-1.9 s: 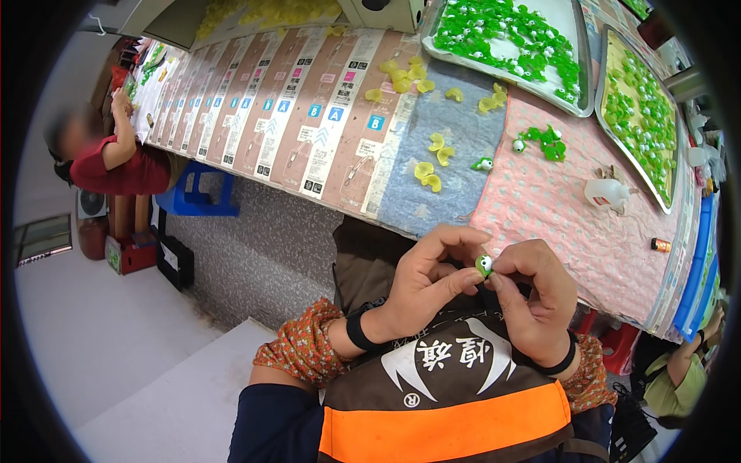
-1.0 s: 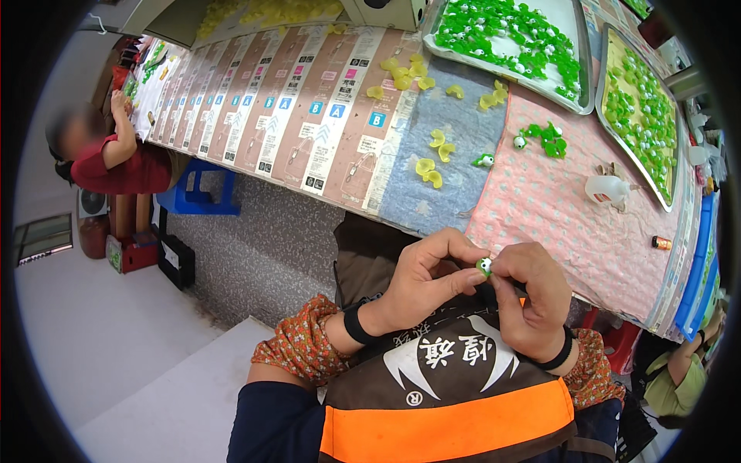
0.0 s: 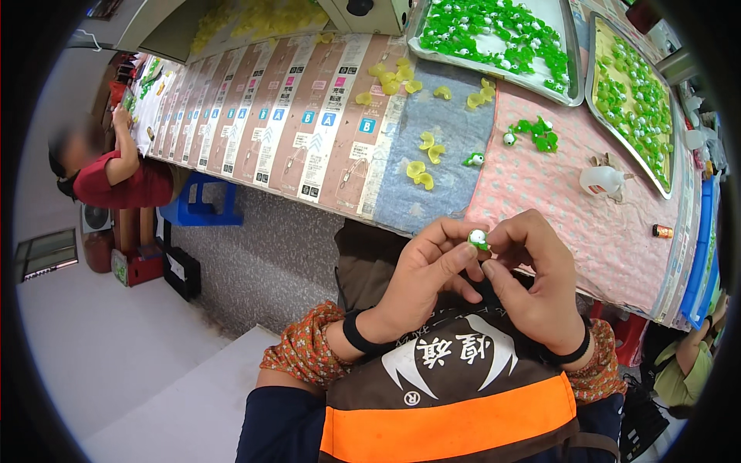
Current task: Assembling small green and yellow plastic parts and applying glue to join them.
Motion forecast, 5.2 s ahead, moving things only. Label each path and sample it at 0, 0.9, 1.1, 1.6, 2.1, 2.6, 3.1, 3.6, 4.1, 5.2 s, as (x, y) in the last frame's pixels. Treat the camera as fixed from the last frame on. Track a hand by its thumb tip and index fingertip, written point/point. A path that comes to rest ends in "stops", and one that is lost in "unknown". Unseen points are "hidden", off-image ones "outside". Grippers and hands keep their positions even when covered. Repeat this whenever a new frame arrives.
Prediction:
green and white toy with yellow shell: (478, 241) (481, 254) (479, 253) (481, 264) (479, 267) (478, 269) (478, 271) (478, 271) (472, 273) (514, 266)
left hand: (469, 249)/(479, 234) (469, 254)/(476, 242) (465, 251)/(471, 238) (467, 254)/(466, 253) (467, 254)/(459, 255) (465, 255)/(458, 255) (465, 256)/(458, 256) (466, 256)/(462, 255) (464, 258)/(460, 248) (480, 279)/(489, 240)
right hand: (493, 259)/(496, 242) (491, 255)/(493, 250) (486, 263)/(489, 253) (484, 274)/(490, 266) (481, 278)/(491, 270) (483, 280)/(487, 272) (482, 281)/(487, 273) (481, 281)/(491, 275) (485, 275)/(486, 263) (535, 270)/(536, 261)

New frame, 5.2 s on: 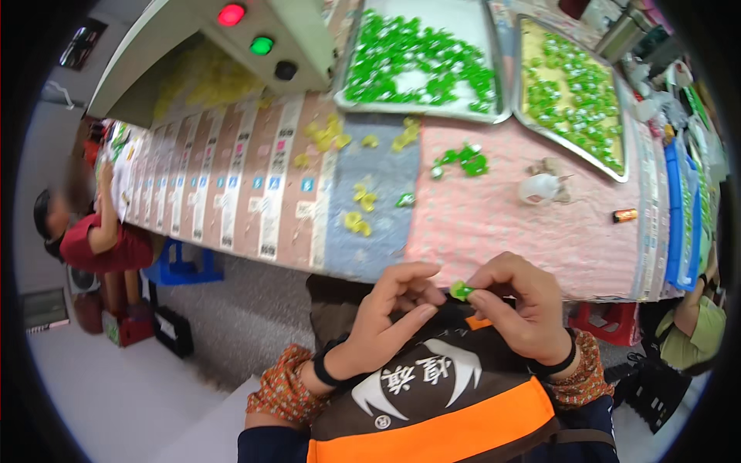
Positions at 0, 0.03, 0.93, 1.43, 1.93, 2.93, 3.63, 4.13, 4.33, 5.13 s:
green and white toy with yellow shell: (461, 291) (481, 280) hidden hidden hidden hidden hidden hidden hidden hidden
white glue bottle: (538, 189) (538, 189) (538, 189) (543, 188) (491, 239) (467, 262) (487, 313) (472, 323) (474, 321) (478, 315)
yellow plastic shell piece: (368, 203) (368, 203) (368, 203) (394, 221) (424, 241) (433, 274) (409, 274) stops
left hand: (434, 306)/(437, 268) (430, 305)/(433, 269) (353, 232)/(356, 232) (372, 201)/(375, 188) (413, 235)/(418, 226) (432, 286)/(435, 257) (398, 278)/(412, 261) (401, 289)/(414, 269) stops
right hand: (483, 290)/(483, 281) (500, 283)/(500, 274) (634, 165)/(632, 160) (550, 201)/(548, 169) (468, 251)/(484, 224) (440, 269)/(457, 247) (477, 331)/(490, 281) (463, 331)/(470, 304) (463, 329)/(469, 303) (467, 320)/(478, 296)

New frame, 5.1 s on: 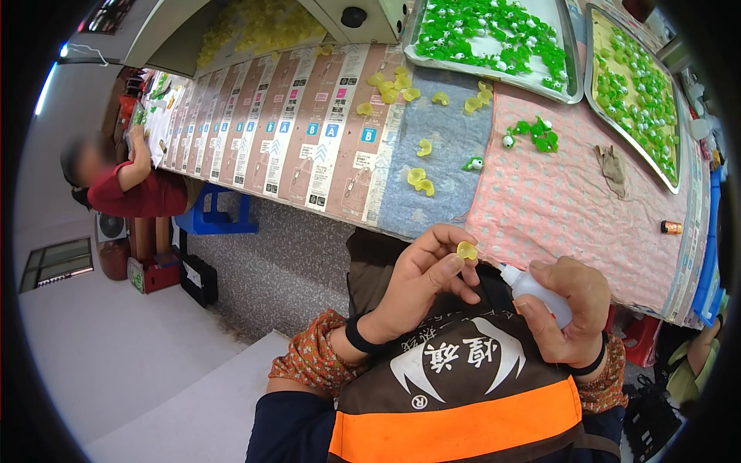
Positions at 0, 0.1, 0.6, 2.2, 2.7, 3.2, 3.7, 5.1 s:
white glue bottle: (538, 296) (538, 296) (530, 293) (525, 295) (534, 306) (529, 309) (528, 306) (627, 188)
right hand: (519, 302)/(536, 277) (518, 300)/(534, 278) (512, 295)/(527, 274) (505, 300)/(522, 275) (514, 310)/(533, 282) (508, 314)/(526, 287) (507, 313)/(524, 284) (636, 201)/(651, 174)

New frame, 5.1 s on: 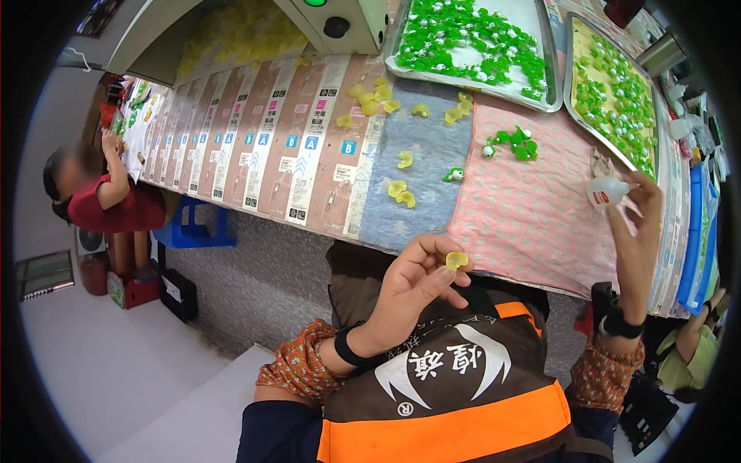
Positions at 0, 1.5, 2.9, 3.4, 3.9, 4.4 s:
yellow plastic shell piece: (456, 260) (456, 263) hidden (466, 277) (464, 279) (465, 283)
green toy body with white head: (489, 148) (462, 272) hidden (470, 275) (468, 278) (469, 281)
left hand: (446, 268)/(455, 254) (451, 279)/(451, 252) (458, 294)/(463, 266) (454, 288)/(459, 256) (455, 280)/(457, 271) (458, 286)/(457, 276)
right hand: (616, 204)/(631, 177) (480, 283)/(477, 277) (473, 291)/(469, 285) (479, 285)/(482, 282) (477, 288)/(478, 288) (477, 290)/(477, 291)

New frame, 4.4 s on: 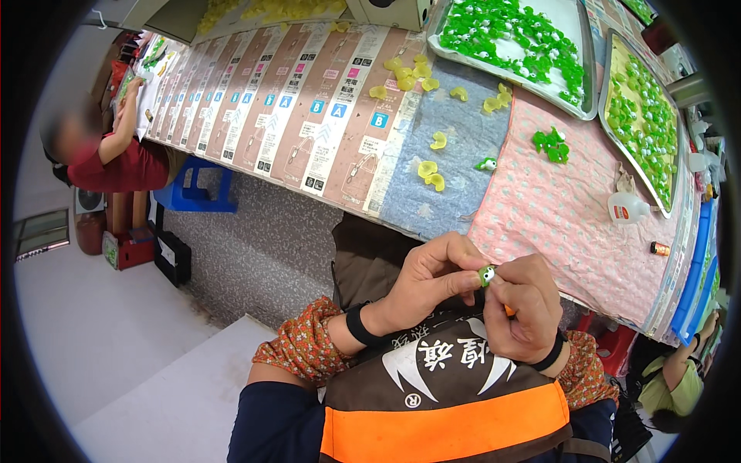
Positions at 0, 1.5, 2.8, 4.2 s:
yellow plastic shell piece: (484, 277) (478, 274) (482, 261) (481, 270)
green toy body with white head: (489, 275) (482, 274) (488, 254) (487, 264)
left hand: (476, 279)/(476, 268) (469, 281)/(478, 270) (473, 257)/(474, 249) (472, 255)/(468, 259)
right hand: (494, 285)/(497, 286) (490, 286)/(493, 283) (495, 265)/(495, 249) (489, 274)/(502, 274)

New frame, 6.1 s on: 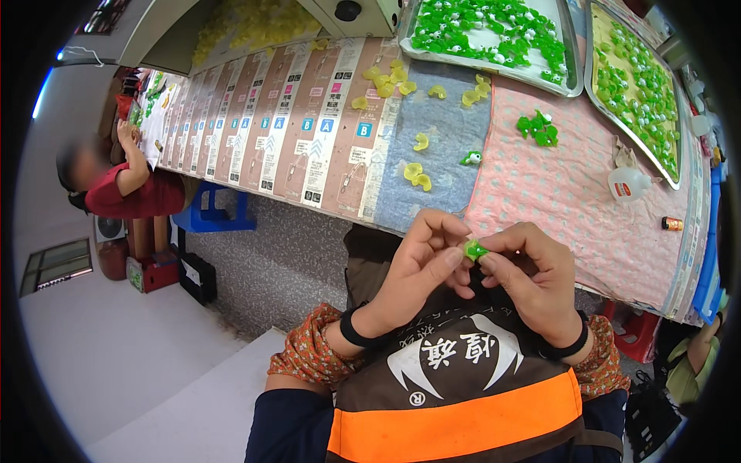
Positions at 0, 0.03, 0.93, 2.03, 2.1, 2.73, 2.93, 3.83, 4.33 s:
yellow plastic shell piece: (470, 250) (470, 250) (472, 253) (484, 244) (486, 242) (485, 243) (484, 244) (483, 246) (479, 252)
left hand: (458, 248)/(463, 236) (459, 252)/(462, 235) (469, 267)/(467, 237) (477, 261)/(478, 231) (478, 261)/(479, 231) (479, 257)/(481, 231) (478, 258)/(481, 231) (473, 255)/(485, 229) (472, 260)/(479, 238)
right hand: (491, 257)/(486, 246) (491, 257)/(487, 247) (491, 257)/(486, 250) (505, 237)/(497, 242) (507, 234)/(497, 241) (506, 233)/(498, 246) (505, 237)/(500, 248) (503, 261)/(507, 253) (498, 267)/(502, 254)

